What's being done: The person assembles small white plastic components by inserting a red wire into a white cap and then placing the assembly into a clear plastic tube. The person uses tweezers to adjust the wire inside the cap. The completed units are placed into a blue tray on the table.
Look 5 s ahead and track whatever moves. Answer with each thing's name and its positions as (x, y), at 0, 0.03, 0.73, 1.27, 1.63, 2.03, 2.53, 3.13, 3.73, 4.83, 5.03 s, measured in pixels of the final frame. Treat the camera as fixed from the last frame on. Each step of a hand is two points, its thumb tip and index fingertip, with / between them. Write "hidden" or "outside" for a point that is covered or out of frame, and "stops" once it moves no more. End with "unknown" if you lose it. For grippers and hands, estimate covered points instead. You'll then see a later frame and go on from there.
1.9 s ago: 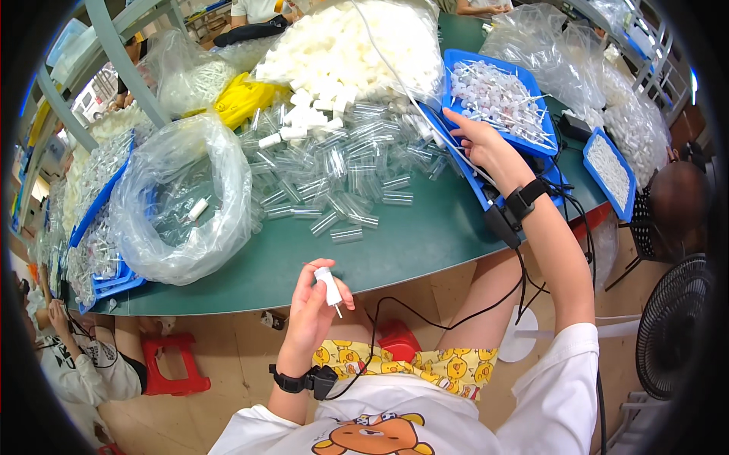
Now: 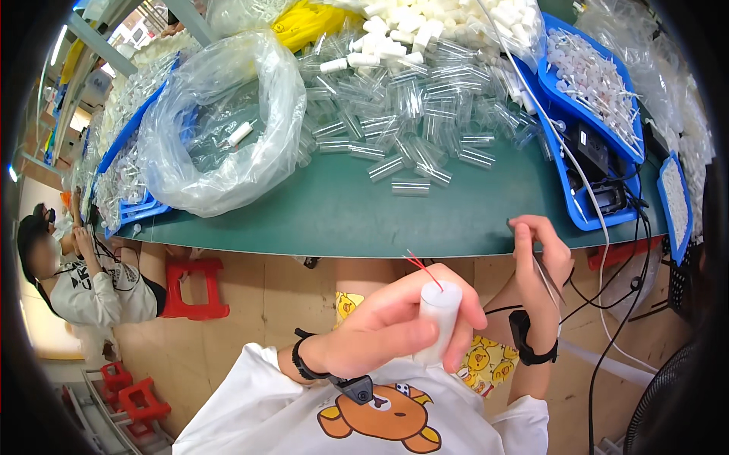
white cylinder assembly in clear tube with red wires: (436, 321) (439, 321) (445, 318) (455, 318) (461, 325) (460, 329) (476, 339) (466, 341) (463, 346) (466, 329) (455, 316)
metal tweezers: (540, 271) (540, 268) (540, 304) (552, 357) (546, 318) (565, 303) (557, 304) (543, 335) (540, 349) (532, 382) (515, 374)
left hand: (428, 319)/(471, 318) (432, 325)/(471, 319) (454, 366)/(468, 317) (460, 337)/(473, 319) (480, 337)/(485, 326) (466, 350)/(490, 335) (481, 360)/(500, 334) (475, 361)/(494, 349) (467, 367)/(489, 355) (461, 328)/(476, 344) (449, 296)/(471, 321)
right hand: (519, 226)/(521, 232) (523, 230)/(524, 234) (552, 281)/(537, 288) (512, 334)/(495, 288) (468, 336)/(477, 292) (476, 328)/(474, 301) (487, 305)/(472, 289) (471, 315)/(477, 321) (474, 318)/(478, 329) (465, 360)/(482, 313) (466, 344)/(477, 291)

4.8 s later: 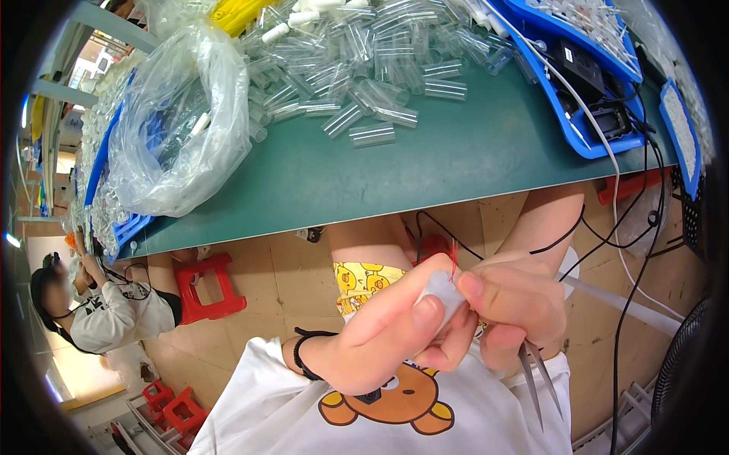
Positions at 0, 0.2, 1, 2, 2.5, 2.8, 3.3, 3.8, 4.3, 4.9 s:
white cylinder assembly in clear tube with red wires: (441, 299) (430, 282) (426, 279) (417, 252) (418, 279) (422, 280) (399, 255) (392, 272) (395, 283) (399, 298)
metal tweezers: (533, 370) (512, 355) (550, 354) (488, 337) (482, 358) (485, 352) (503, 329) (466, 348) (468, 357) (468, 357)
left hand: (429, 300)/(461, 316) (413, 259)/(456, 285) (417, 294)/(416, 218) (377, 238)/(430, 221) (395, 290)/(432, 248) (421, 297)/(432, 254) (380, 259)/(405, 230) (394, 260)/(400, 254) (416, 292)/(404, 255) (434, 322)/(412, 271)
right hand: (446, 339)/(456, 279) (446, 318)/(452, 248) (575, 420)/(519, 333) (443, 347)/(492, 327) (458, 358)/(488, 361) (454, 355)/(487, 347) (466, 349)/(507, 323) (448, 347)/(464, 351) (443, 354)/(465, 357) (457, 361)/(464, 354)

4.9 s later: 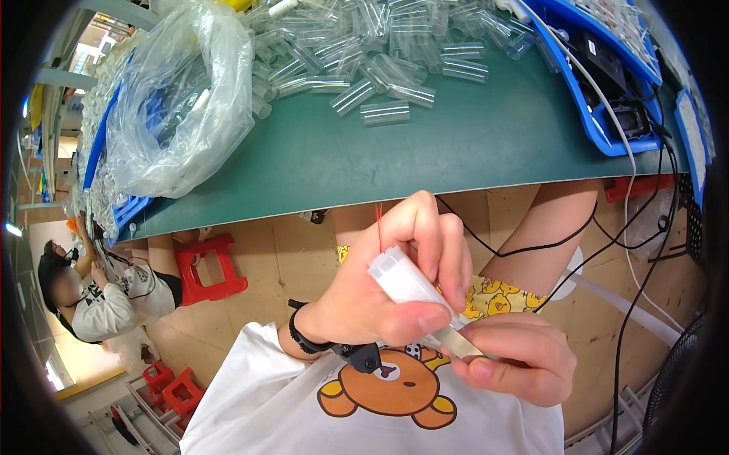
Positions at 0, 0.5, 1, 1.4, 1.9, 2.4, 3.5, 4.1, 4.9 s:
white cylinder assembly in clear tube with red wires: (408, 291) (384, 216) (169, 111) (192, 93) stops
metal tweezers: (478, 358) (547, 305) (534, 240) (527, 135) (506, 109) stops
white foam cylinder: hidden hidden hidden hidden hidden outside (358, 129) (375, 153) (430, 176)
translucent cap with wires and white stems: hidden hidden hidden hidden hidden hidden hidden outside (446, 164)
left hand: (451, 326)/(427, 265) (405, 224)/(378, 206) (123, 128)/(156, 102) (329, 141)/(329, 123) (404, 147)/(405, 126) (414, 164)/(425, 127) (344, 130)/(348, 98) (368, 162)/(376, 110) (428, 203)/(438, 117)
right hand: (468, 362)/(477, 357) (524, 298)/(544, 292) (504, 230)/(520, 222) (526, 119)/(528, 110) (534, 102)/(530, 92) outside (598, 3)/(600, 2) outside (467, 187)/(462, 146)

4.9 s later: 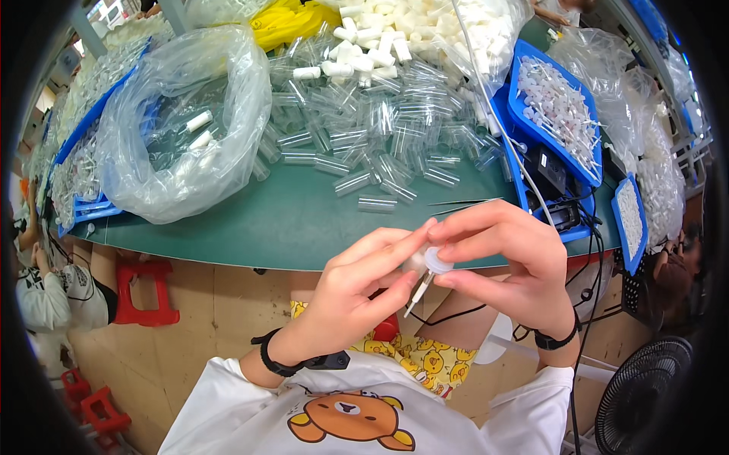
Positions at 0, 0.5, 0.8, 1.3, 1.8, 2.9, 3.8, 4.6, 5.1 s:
white foam cylinder: (415, 262) (418, 262) (419, 271) (418, 260) (422, 261) (423, 257) (418, 252) (421, 245) (418, 266)
translucent cap with wires and white stems: (437, 259) (441, 251) (442, 258) (435, 244) (440, 237) (431, 234) (434, 242) (430, 243) (442, 266)
left hand: (409, 279)/(429, 224) (410, 271)/(427, 228) (410, 275)/(428, 241) (412, 271)/(425, 235) (416, 265)/(424, 236) (410, 253)/(417, 237) (421, 255)/(424, 232) (416, 258)/(422, 236) (419, 276)/(420, 258)
right hand: (446, 274)/(451, 251) (452, 266)/(456, 250) (456, 272)/(459, 256) (445, 260)/(451, 246) (461, 250)/(465, 218) (441, 244)/(434, 224) (443, 244)/(433, 227) (440, 254)/(435, 234) (428, 283)/(431, 249)

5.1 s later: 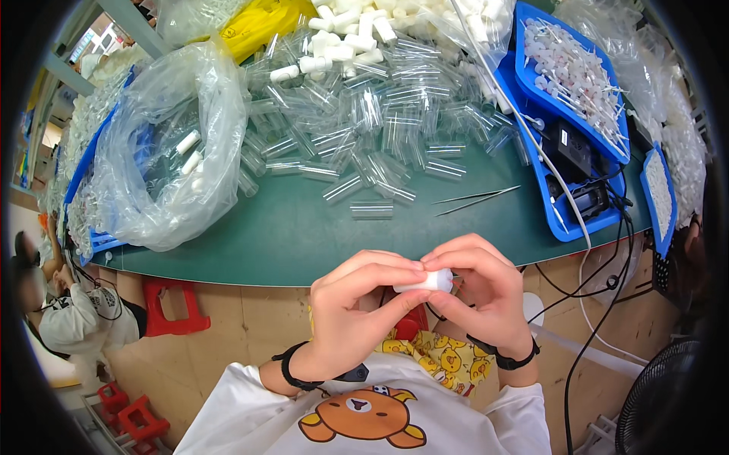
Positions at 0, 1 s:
white foam cylinder: (417, 281) (453, 263)
translucent cap with wires and white stems: (444, 280) (484, 261)
clear plastic tube: (371, 210) (405, 267)
left hand: (419, 291)/(418, 272) (404, 287)/(409, 251)
right hand: (429, 299)/(430, 262) (474, 262)/(472, 246)

